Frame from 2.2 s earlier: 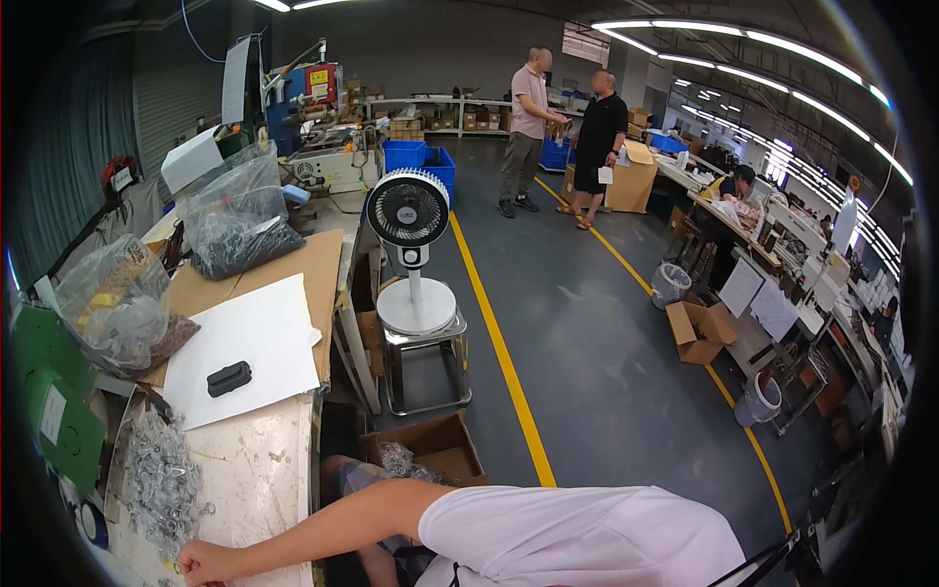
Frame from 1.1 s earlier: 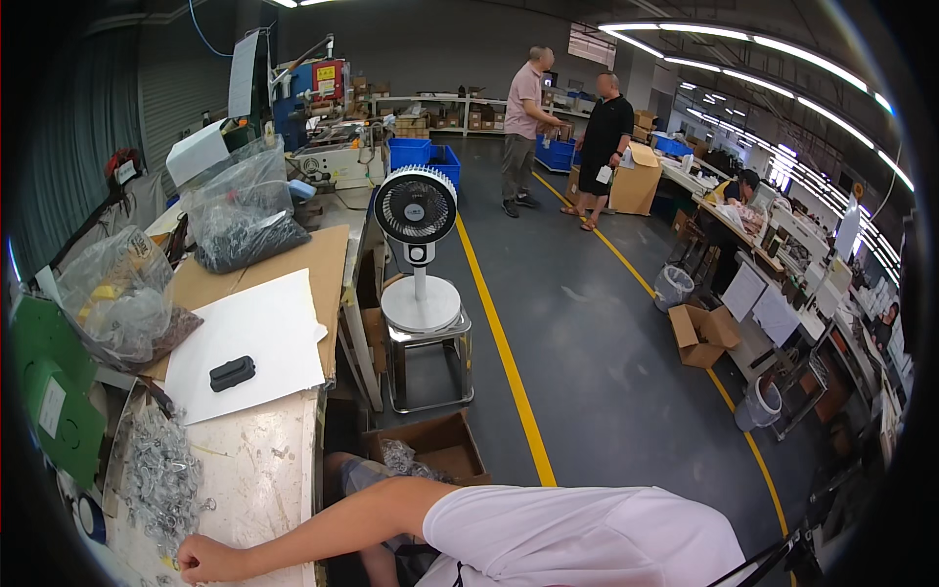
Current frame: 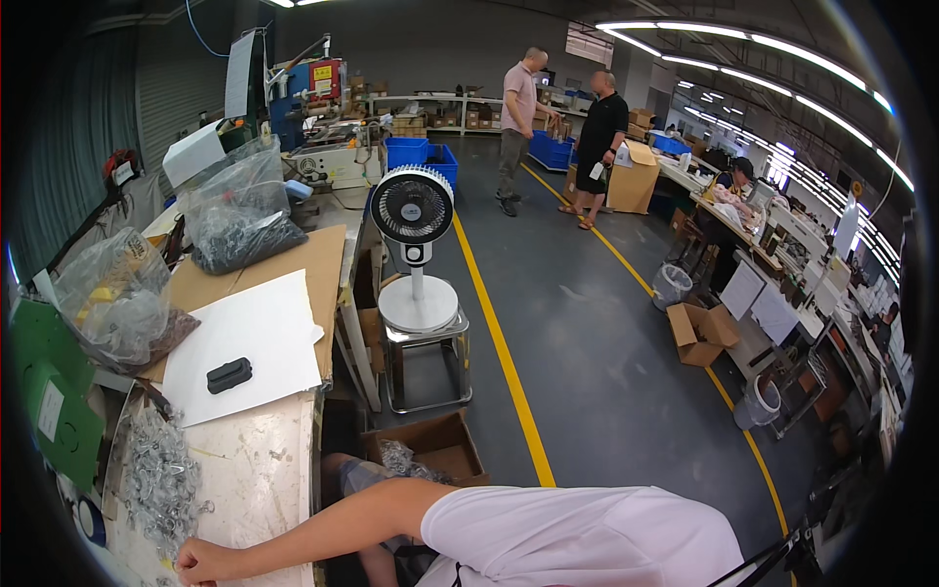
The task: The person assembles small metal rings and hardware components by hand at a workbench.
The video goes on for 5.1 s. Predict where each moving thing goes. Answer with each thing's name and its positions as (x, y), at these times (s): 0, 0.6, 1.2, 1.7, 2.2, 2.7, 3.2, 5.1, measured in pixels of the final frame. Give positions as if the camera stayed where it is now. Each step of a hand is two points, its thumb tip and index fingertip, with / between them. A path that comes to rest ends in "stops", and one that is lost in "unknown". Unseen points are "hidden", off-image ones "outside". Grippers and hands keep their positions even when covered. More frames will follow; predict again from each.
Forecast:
right hand: (185, 582)/outside (185, 580)/outside outside outside (186, 569)/(193, 581) (174, 564)/(181, 578) (177, 569)/(185, 582) outside

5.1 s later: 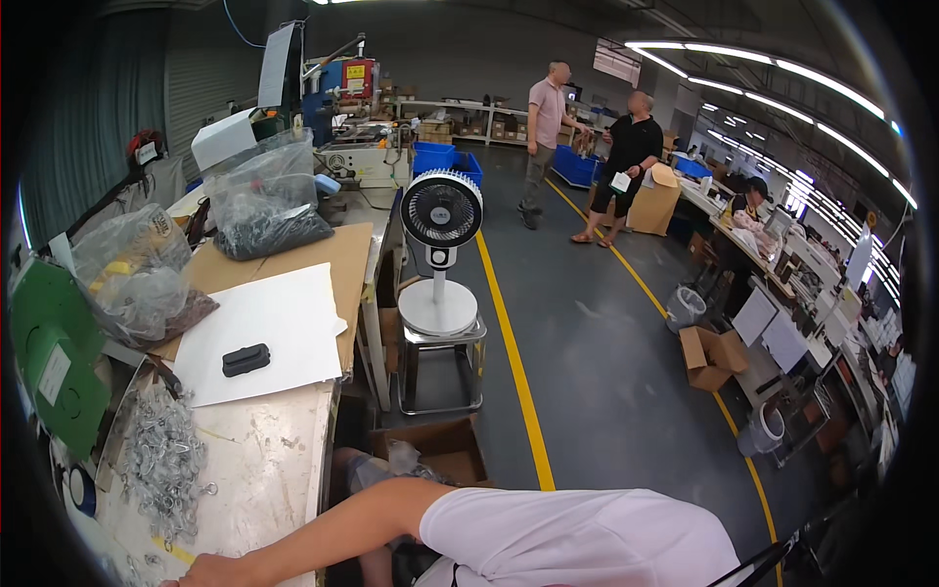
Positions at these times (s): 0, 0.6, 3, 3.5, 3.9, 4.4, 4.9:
right hand: outside outside outside outside outside (179, 582)/(177, 576) (174, 574)/(171, 566)

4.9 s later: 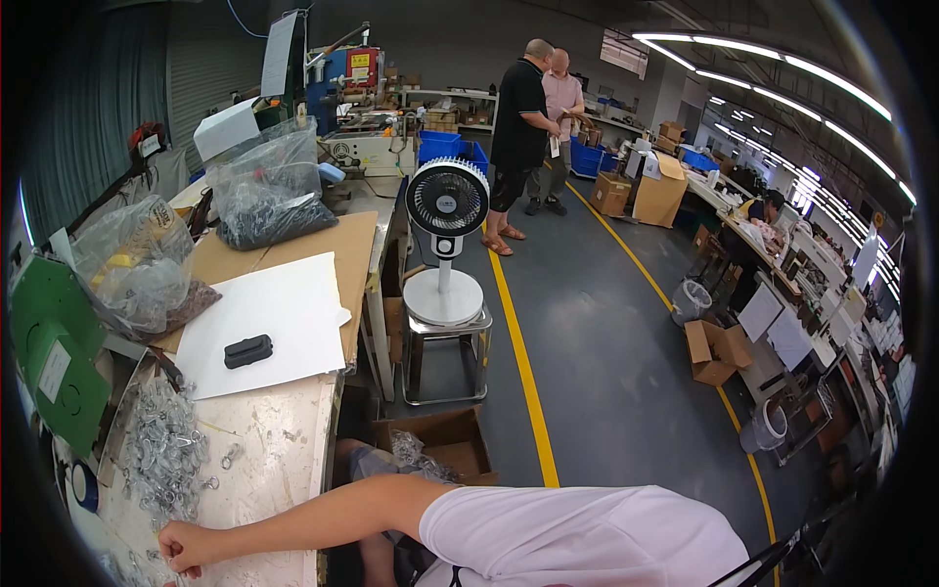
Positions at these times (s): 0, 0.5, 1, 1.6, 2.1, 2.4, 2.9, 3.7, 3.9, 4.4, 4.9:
left hand: outside/(173, 586) (180, 584)/(171, 575) outside (159, 586)/outside outside (165, 586)/outside (173, 586)/outside (185, 581)/outside (187, 579)/(198, 586) (184, 582)/(198, 586) (190, 574)/(192, 571)
right hand: (176, 566)/(173, 558) (172, 557)/(167, 551) (189, 582)/(182, 577) (173, 564)/(187, 573) (182, 574)/(191, 575) (176, 568)/(186, 570) (176, 567)/(187, 568) (174, 560)/(187, 559) (164, 550)/(177, 548) (169, 560)/(175, 557) (170, 549)/(186, 559)

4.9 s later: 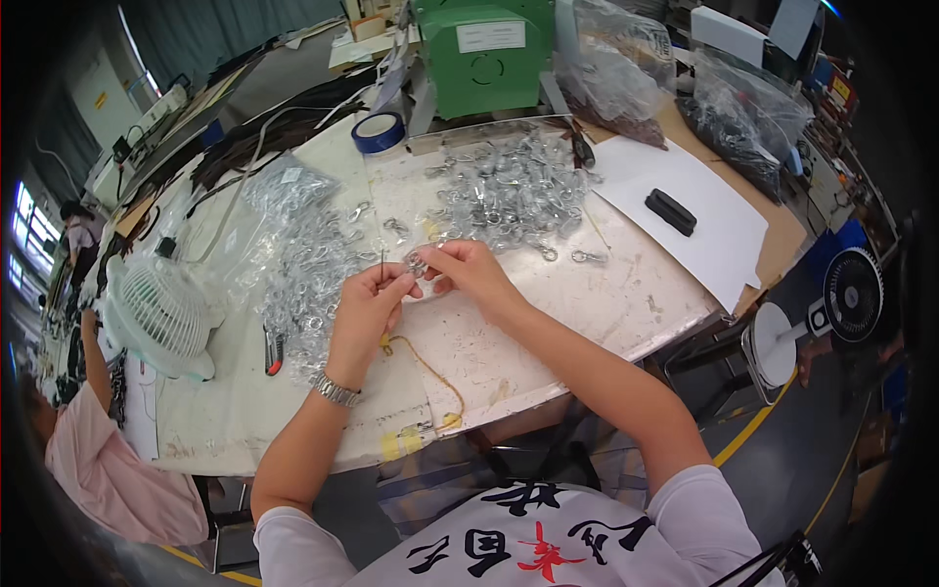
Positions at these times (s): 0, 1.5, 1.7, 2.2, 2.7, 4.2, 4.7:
silver metal snap hook: (417, 269) (397, 271) (401, 275) (399, 270) (399, 267) hidden hidden
thin dark metal pick: (383, 261) (371, 270) (358, 271) (354, 272) (354, 277) hidden hidden
left hand: (410, 279)/(415, 278) (395, 278)/(403, 277) (389, 273)/(398, 270) (384, 272)/(391, 269) (384, 273)/(392, 268) (390, 267)/(385, 268) (380, 276)/(374, 276)
right hand: (423, 249)/(420, 266) (437, 235)/(423, 244) (437, 236)/(425, 244) (429, 240)/(420, 251) (427, 242)/(415, 255) (395, 271)/(396, 283) (384, 291)/(382, 300)

